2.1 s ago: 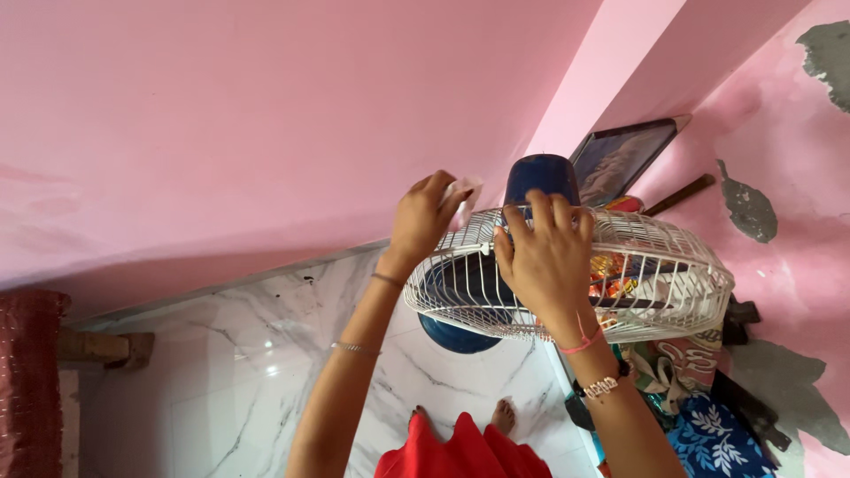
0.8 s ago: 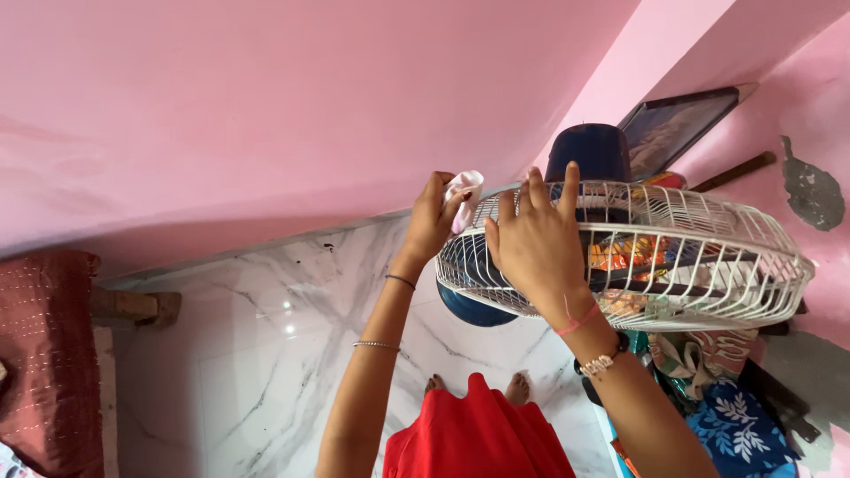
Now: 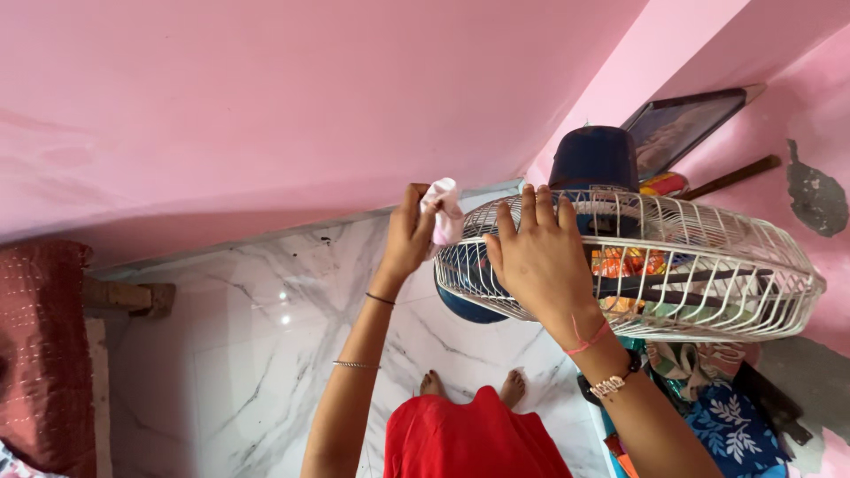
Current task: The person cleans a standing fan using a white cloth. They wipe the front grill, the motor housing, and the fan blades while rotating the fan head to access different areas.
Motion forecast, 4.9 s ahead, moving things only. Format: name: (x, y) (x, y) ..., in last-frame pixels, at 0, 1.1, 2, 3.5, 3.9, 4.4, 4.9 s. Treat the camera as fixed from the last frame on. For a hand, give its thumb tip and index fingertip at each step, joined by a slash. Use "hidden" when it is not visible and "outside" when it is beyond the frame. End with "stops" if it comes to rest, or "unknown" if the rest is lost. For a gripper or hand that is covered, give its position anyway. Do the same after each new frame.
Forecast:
white cloth: (444, 208) (471, 196) (500, 174) (536, 166) (532, 148) (571, 162) (558, 131)
blue standing fan with white grill: (620, 260) (615, 258) (619, 258) (639, 283) (630, 279) (632, 282) (645, 290)
left hand: (438, 201)/(435, 193) (472, 192)/(457, 191) (496, 168)/(482, 166) (545, 155)/(518, 153) (538, 136)/(515, 141) (583, 155)/(545, 148) (560, 118)/(538, 122)
right hand: (488, 234)/(507, 203) (481, 243)/(502, 208) (511, 235)/(514, 211) (589, 235)/(608, 227) (587, 235)/(606, 229) (603, 234)/(615, 209) (605, 224)/(638, 171)

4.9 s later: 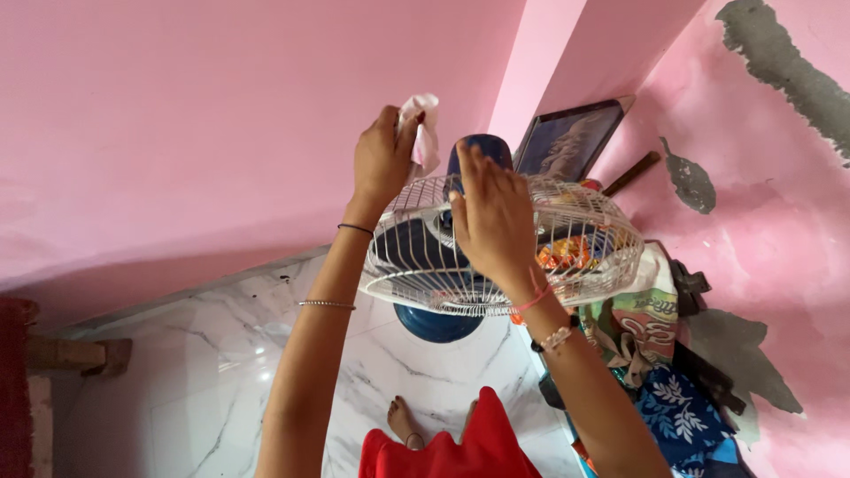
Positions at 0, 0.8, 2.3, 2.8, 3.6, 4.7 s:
white cloth: (421, 129) (502, 189) (530, 167) (587, 196) (653, 234) (616, 251)
left hand: (416, 117)/(406, 124) (494, 225)/(437, 154) (571, 243)/(530, 173) (565, 237)/(530, 180) (623, 260)/(591, 198) (628, 252)/(601, 203)
right hand: (453, 192)/(464, 144) (492, 200)/(483, 169) (527, 170)/(515, 169) (583, 207)/(572, 184) (660, 223)/(658, 204) (621, 251)/(615, 231)

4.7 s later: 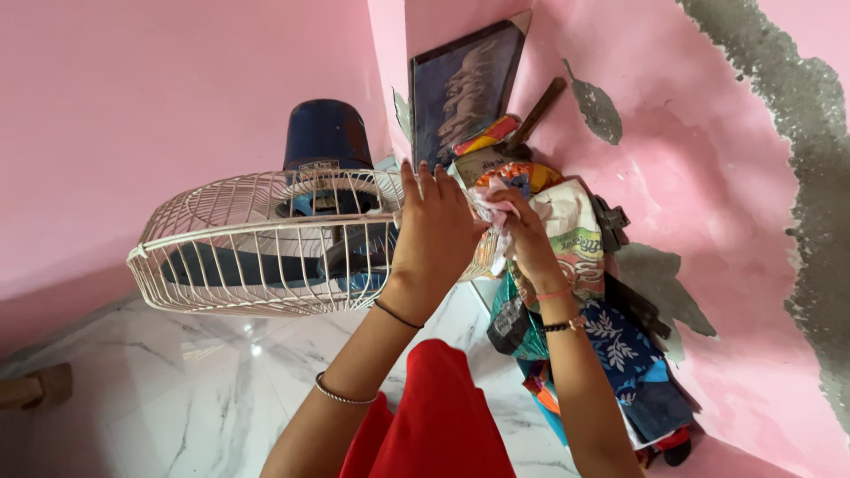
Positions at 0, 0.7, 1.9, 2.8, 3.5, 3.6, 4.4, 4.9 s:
white cloth: (493, 219) (451, 179) hidden (504, 231) (501, 218) (502, 217) (490, 304) (494, 234)
blue standing fan with white grill: (312, 240) (315, 239) (319, 248) (313, 248) (311, 249) (312, 249) (309, 258) (297, 256)
left hand: (482, 229)/(444, 177) (483, 226)/(452, 181) (489, 254)/(487, 216) (446, 246)/(460, 194) (454, 243)/(462, 195) (456, 242)/(464, 192) (425, 255)/(458, 195) (399, 285)/(416, 195)
right hand: (500, 218)/(487, 198) (460, 181)/(445, 171) (482, 207)/(471, 194) (502, 240)/(516, 212) (512, 219)/(518, 197) (512, 221)/(515, 198) (498, 303)/(505, 282) (490, 238)/(509, 219)

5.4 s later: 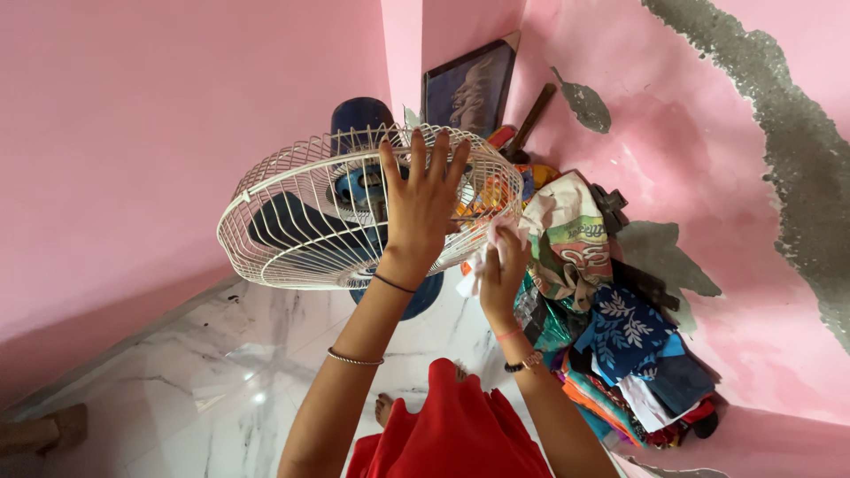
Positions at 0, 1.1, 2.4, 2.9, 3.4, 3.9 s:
white cloth: (494, 242) (486, 235) (411, 119) (405, 205) (325, 156) (347, 206)
left hand: (451, 228)/(462, 137) (428, 236)/(405, 132) (377, 234)/(321, 151) (373, 230)/(317, 152) (355, 239)/(268, 169) (339, 238)/(265, 186)
right hand: (493, 245)/(499, 228) (480, 241)/(485, 228) (399, 151)/(403, 120) (397, 225)/(392, 206) (339, 169)/(306, 151) (347, 240)/(329, 225)

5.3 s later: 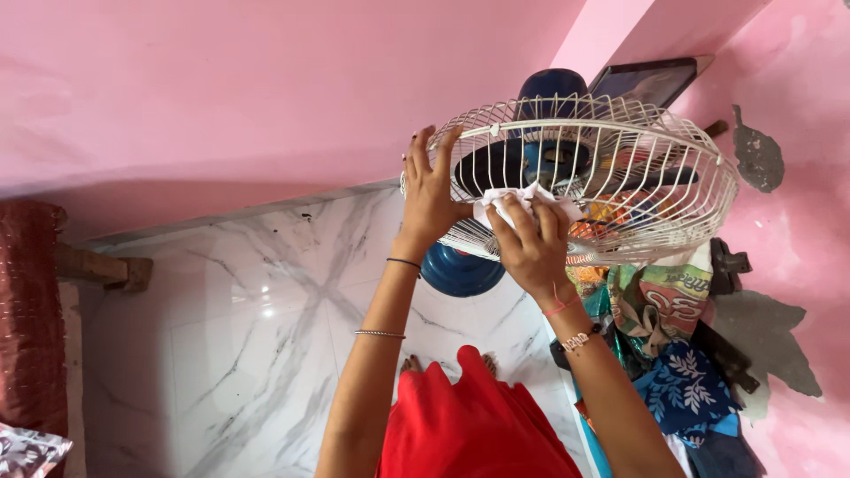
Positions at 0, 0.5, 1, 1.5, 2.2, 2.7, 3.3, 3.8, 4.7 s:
white cloth: (521, 203) (474, 129) (483, 205) (426, 149) (463, 215) (637, 117) (584, 192) (584, 203) (513, 190)
blue standing fan with white grill: (567, 178) (581, 174) (584, 183) (569, 185) (575, 178) (575, 188) (572, 184) (574, 182) (572, 174)
left hand: (480, 208)/(455, 128) (463, 205)/(428, 146) (458, 221)/(437, 150) (368, 168)/(397, 146) (412, 161)/(424, 145) (539, 220)/(538, 117) (527, 208)/(527, 116) (518, 191)/(500, 116) (445, 199)/(423, 140)
right hand: (501, 217)/(489, 204) (444, 157)/(445, 137) (473, 229)/(463, 210) (406, 192)/(402, 170) (457, 238)/(445, 222) (608, 146)/(620, 114) (570, 206)/(560, 195) (567, 221)/(562, 209) (506, 205)/(496, 189)

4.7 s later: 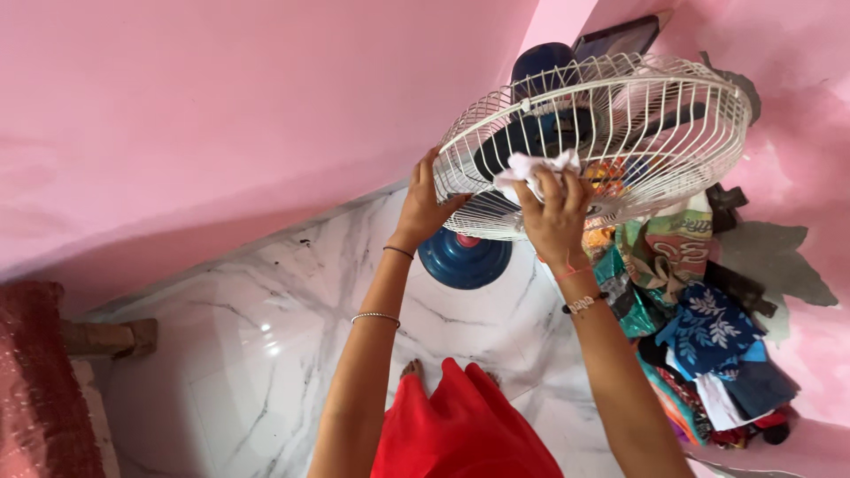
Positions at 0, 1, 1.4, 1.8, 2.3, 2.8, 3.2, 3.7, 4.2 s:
white cloth: (534, 173) (457, 210) (498, 224) (435, 207) (443, 219) (441, 237) (447, 217) (485, 235) (466, 205)
left hand: (468, 198)/(433, 147) (425, 172)/(437, 163) (416, 173)/(435, 159) (417, 186)/(432, 170) (424, 182)/(441, 176) (415, 184)/(434, 167) (421, 184)/(434, 177) (413, 177)/(419, 163) (412, 167)/(431, 162)
right hand: (529, 189)/(518, 176) (457, 236)/(441, 219) (493, 253)/(484, 237) (413, 231)/(409, 206) (449, 242)/(437, 224) (443, 265)/(432, 245) (445, 244)/(431, 227) (490, 257)/(480, 246) (454, 229)/(453, 216)

